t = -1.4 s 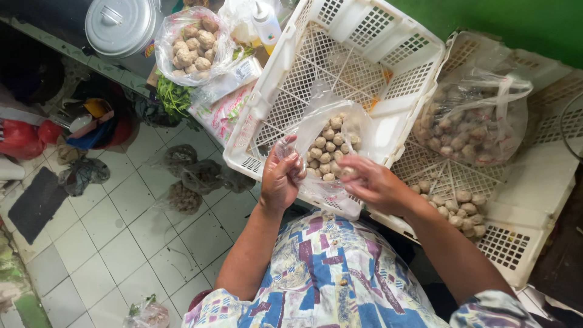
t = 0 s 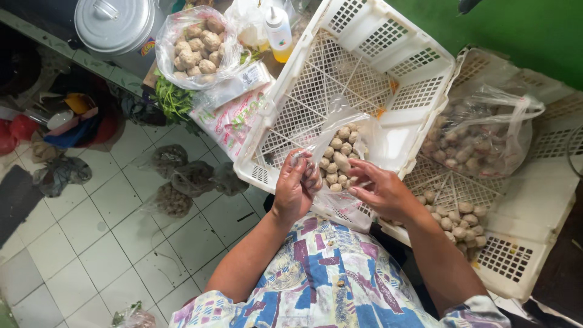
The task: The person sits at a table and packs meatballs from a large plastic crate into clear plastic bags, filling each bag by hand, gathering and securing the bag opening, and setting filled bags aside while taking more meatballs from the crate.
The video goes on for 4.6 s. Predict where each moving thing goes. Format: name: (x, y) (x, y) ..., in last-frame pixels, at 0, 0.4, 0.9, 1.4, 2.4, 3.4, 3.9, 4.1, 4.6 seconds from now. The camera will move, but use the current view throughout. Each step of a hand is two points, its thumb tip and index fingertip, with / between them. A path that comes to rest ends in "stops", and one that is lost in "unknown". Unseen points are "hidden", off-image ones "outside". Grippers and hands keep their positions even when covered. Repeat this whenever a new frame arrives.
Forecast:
left hand: (303, 161)/(307, 156) (302, 164)/(307, 161) (301, 163)/(307, 160) (304, 162)/(311, 158) (300, 160)/(307, 155) (298, 149)/(309, 142) (294, 157)/(307, 151) (294, 160)/(306, 154) (289, 157)/(301, 148)
right hand: (356, 191)/(354, 166) (422, 177)/(425, 169) (392, 194)/(393, 183) (395, 175)/(398, 163) (371, 211)/(369, 209) (343, 202)/(342, 197) (432, 170)/(431, 166) (406, 205)/(404, 198) (403, 221)/(398, 207)

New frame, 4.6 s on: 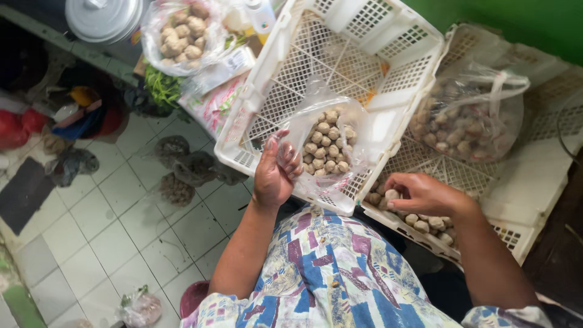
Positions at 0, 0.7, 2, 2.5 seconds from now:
clear plastic bag of small meatballs: (326, 146) (329, 147) (332, 141) (338, 145)
small meatball: (392, 196) (399, 175) (342, 162) hidden
left hand: (272, 140)/(286, 132) (271, 146)/(287, 135) (291, 136)/(302, 124) (300, 139)/(315, 130)
right hand: (392, 205)/(387, 191) (396, 174)/(395, 166) (340, 164)/(337, 156) (360, 180)/(365, 176)

